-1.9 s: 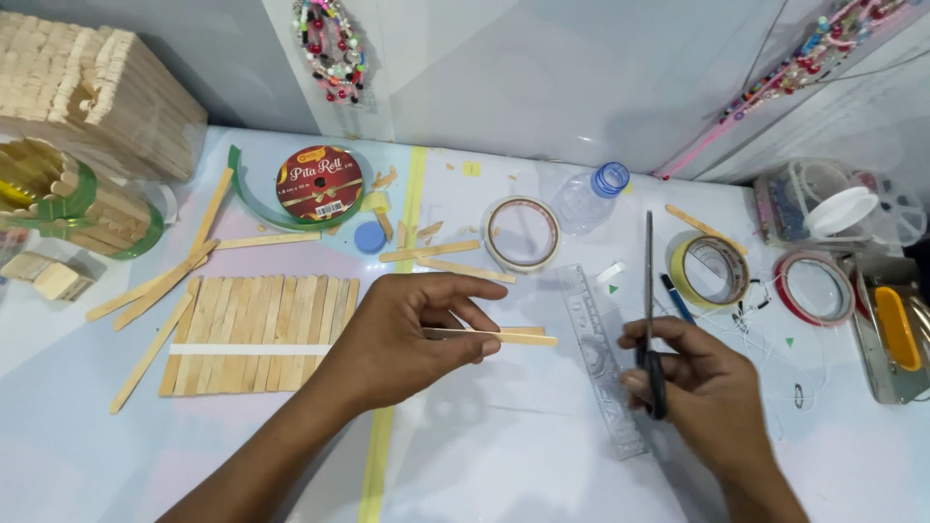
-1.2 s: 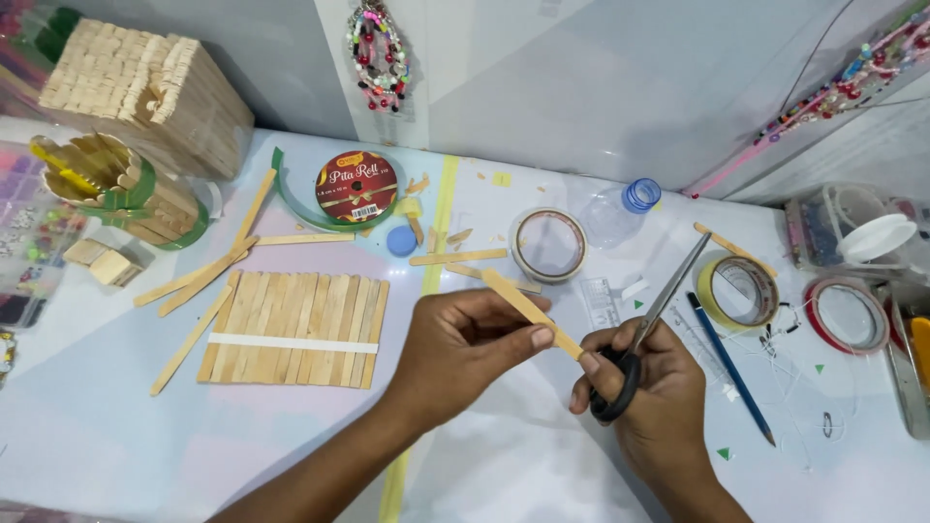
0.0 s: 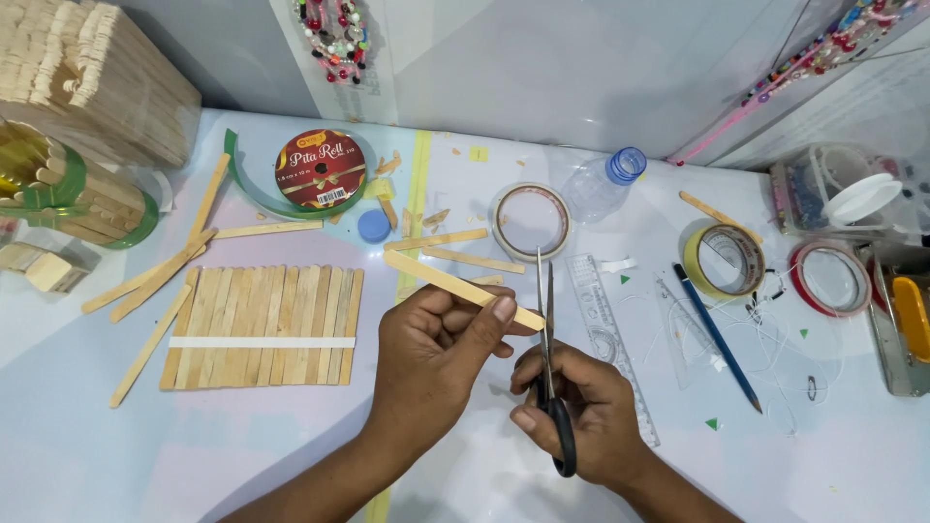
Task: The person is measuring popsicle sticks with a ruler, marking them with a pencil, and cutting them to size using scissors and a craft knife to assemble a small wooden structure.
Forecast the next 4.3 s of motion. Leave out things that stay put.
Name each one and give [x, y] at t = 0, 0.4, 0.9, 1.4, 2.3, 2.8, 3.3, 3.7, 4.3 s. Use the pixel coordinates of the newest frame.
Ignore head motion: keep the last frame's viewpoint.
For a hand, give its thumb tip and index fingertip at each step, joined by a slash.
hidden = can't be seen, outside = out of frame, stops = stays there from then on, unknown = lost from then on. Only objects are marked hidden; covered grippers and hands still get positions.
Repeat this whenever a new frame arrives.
black-handled scissors: [549, 370] [543, 367] [537, 365] [539, 362] [538, 365] [584, 346] [667, 346] [642, 318] [642, 318]
wooden popsicle stick: [465, 289] [463, 288] [460, 285] [463, 285] [462, 285] [460, 276] [466, 261] [464, 261] [484, 315]
left hand: [509, 305]/[513, 309] [508, 301]/[501, 328] [508, 302]/[506, 313] [508, 296]/[501, 323] [509, 298]/[498, 325] [501, 305]/[508, 300] [443, 302]/[454, 277] [435, 296]/[439, 287] [436, 331]/[452, 320]
right hand: [514, 413]/[520, 384] [512, 412]/[520, 384] [508, 405]/[523, 385] [513, 409]/[521, 384] [516, 407]/[525, 382] [564, 382]/[570, 344] [655, 393]/[701, 387] [580, 343]/[567, 323] [577, 321]/[566, 322]

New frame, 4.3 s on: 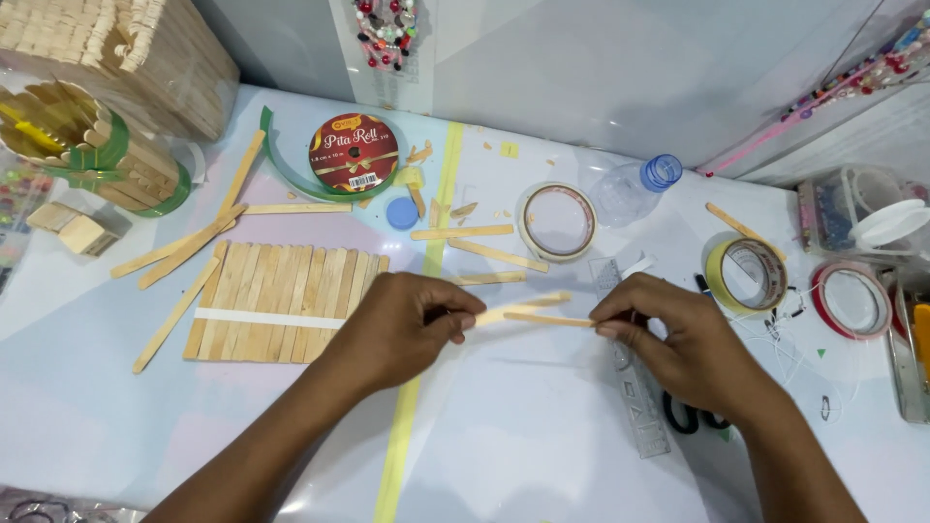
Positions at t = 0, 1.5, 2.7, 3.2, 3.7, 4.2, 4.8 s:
wooden popsicle stick: [552, 320] [524, 331] [524, 330] [521, 332] [532, 336] [519, 337] [496, 335]
left hand: [461, 322]/[476, 312] [479, 331]/[491, 314] [485, 326]/[500, 312] [492, 326]/[500, 302] [506, 335]/[511, 337] [502, 337]/[506, 334] [445, 326]/[457, 316]
right hand: [603, 322]/[592, 322] [565, 335]/[555, 327] [566, 331]/[556, 323] [553, 334]/[545, 329] [537, 339]/[535, 332] [534, 341]/[528, 335] [531, 341]/[524, 335]

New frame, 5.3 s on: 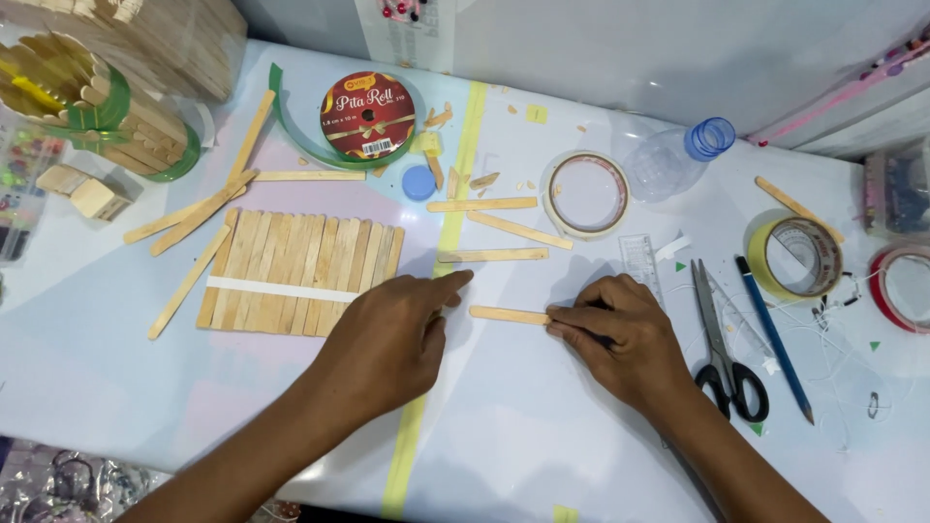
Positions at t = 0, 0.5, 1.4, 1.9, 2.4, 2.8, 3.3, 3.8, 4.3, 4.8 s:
wooden popsicle stick: hidden hidden [513, 313] [538, 318] [534, 319] [510, 315] [510, 317] [509, 315] [528, 316] [542, 318]
wooden popsicle stick: [516, 315] [512, 316] [511, 332] [528, 333] [525, 328] [508, 326] [507, 326] [507, 326] [523, 326] [541, 328]
left hand: [431, 325]/[459, 285] [435, 333]/[466, 282] [443, 312]/[461, 277] [502, 328]/[512, 324] [504, 326]/[512, 324] [436, 282]/[473, 270] [465, 329]/[482, 314] [467, 328]/[482, 311] [499, 351]/[516, 337] [520, 344]/[517, 336]
right hand: [555, 322]/[544, 315] [552, 322]/[544, 315] [546, 348]/[542, 327] [551, 340]/[543, 340] [545, 337]/[535, 334] [542, 341]/[534, 336] [542, 341]/[535, 336] [543, 340]/[535, 335] [539, 343]/[535, 336] [588, 319]/[578, 312]

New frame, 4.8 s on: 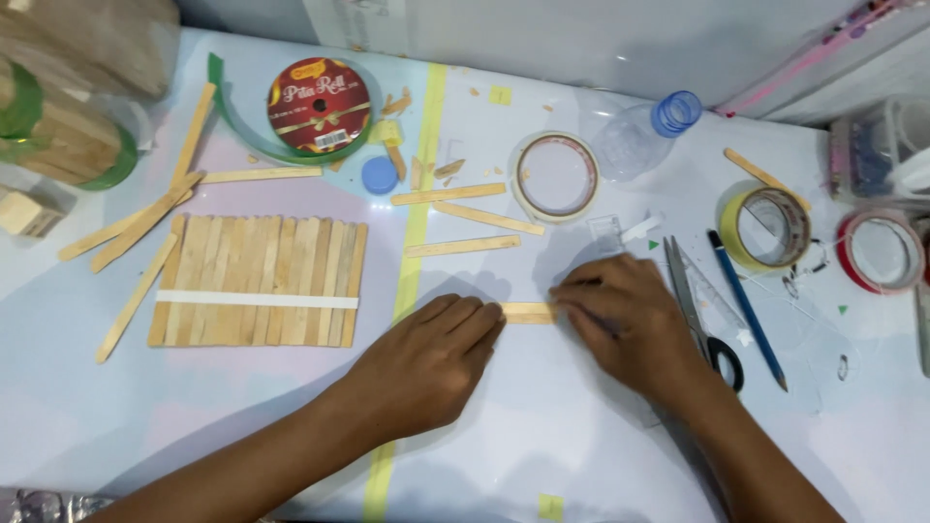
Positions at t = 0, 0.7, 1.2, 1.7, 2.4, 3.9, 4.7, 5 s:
clear plastic ruler: [607, 240] [649, 316] [648, 321] [622, 303] [567, 354] [555, 352] [559, 361] [553, 355]
blue pencil: [748, 309] [748, 309] [748, 309] [748, 309] [748, 309] [748, 309] [748, 309] [728, 272]
left hand: [493, 337]/[491, 328] [498, 351]/[500, 329] [499, 348]/[502, 327] [494, 346]/[497, 329] [500, 342]/[503, 326] [507, 344]/[504, 326] [542, 337]/[548, 312] [545, 330]/[530, 321]
right hand: [563, 305]/[552, 299] [610, 324]/[630, 320] [616, 323]/[630, 296] [605, 328]/[621, 311] [562, 366]/[564, 287] [534, 392]/[543, 283] [535, 384]/[540, 288] [707, 297]/[726, 286]

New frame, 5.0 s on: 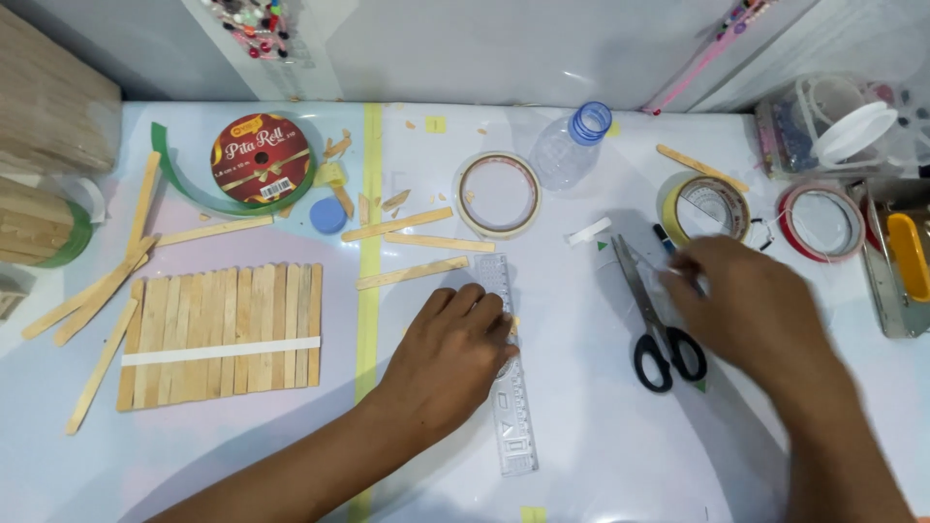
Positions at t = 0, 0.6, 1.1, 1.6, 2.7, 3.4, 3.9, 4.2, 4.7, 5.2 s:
black-handled scissors: [652, 320] [652, 320] [652, 320] [652, 320] [652, 320] [635, 311] [588, 324] [500, 340] [492, 341] [482, 338]
clear plastic ruler: [509, 366] [506, 369] [508, 371] [507, 373] [470, 363] stops
blue pencil: [677, 261] [720, 262] [557, 249] [539, 243] [687, 294] [641, 300] stops
wooden popsicle stick: hidden hidden hidden hidden [465, 328] [420, 321] [402, 282] [443, 297] [459, 314] [460, 316]
left hand: [507, 341]/[492, 334] [504, 342]/[487, 339] [507, 344]/[493, 335] [509, 343]/[493, 336] [452, 342]/[444, 319] [397, 326]/[383, 351] [396, 281]/[405, 310] [434, 309]/[466, 285] [453, 324]/[472, 331] [455, 324]/[475, 335]
right hand: [658, 288]/[676, 275] [682, 271]/[674, 283] [531, 272]/[538, 293] [521, 268]/[526, 277] [689, 301]/[722, 298] [652, 356]/[666, 311] [596, 387]/[587, 312] [522, 396]/[499, 343] stops

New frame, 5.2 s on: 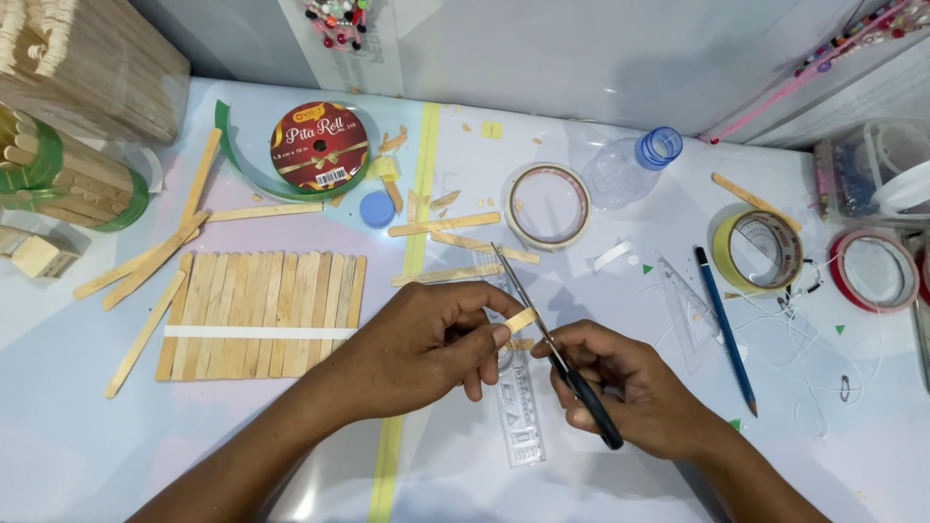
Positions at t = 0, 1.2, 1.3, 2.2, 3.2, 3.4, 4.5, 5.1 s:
black-handled scissors: [554, 352] [556, 347] [556, 347] [685, 351] [639, 388] stops
clear plastic ruler: [513, 370] [513, 370] [513, 370] [513, 370] [588, 364] [619, 359] [631, 333] [631, 333]
wooden popsicle stick: [511, 324] [512, 324] [512, 323] [425, 233] [403, 281] [397, 294] [445, 421] [427, 375]
taped popsicle stick panel: [263, 315] [263, 315] [263, 315] [263, 315] [263, 315] [263, 315] [263, 315] [291, 324]
left hand: [507, 332]/[524, 345] [509, 329]/[523, 342] [503, 332]/[525, 342] [414, 231]/[430, 223] [374, 271]/[411, 234] [385, 293]/[404, 240] [327, 335]/[337, 310] [347, 366]/[358, 305]
right hand: [561, 412]/[535, 356] [556, 401]/[543, 345] [557, 401]/[544, 345] [696, 377]/[700, 369] [576, 368]/[583, 347] [643, 349]/[642, 341] [462, 428]/[469, 394] [451, 385]/[460, 380]

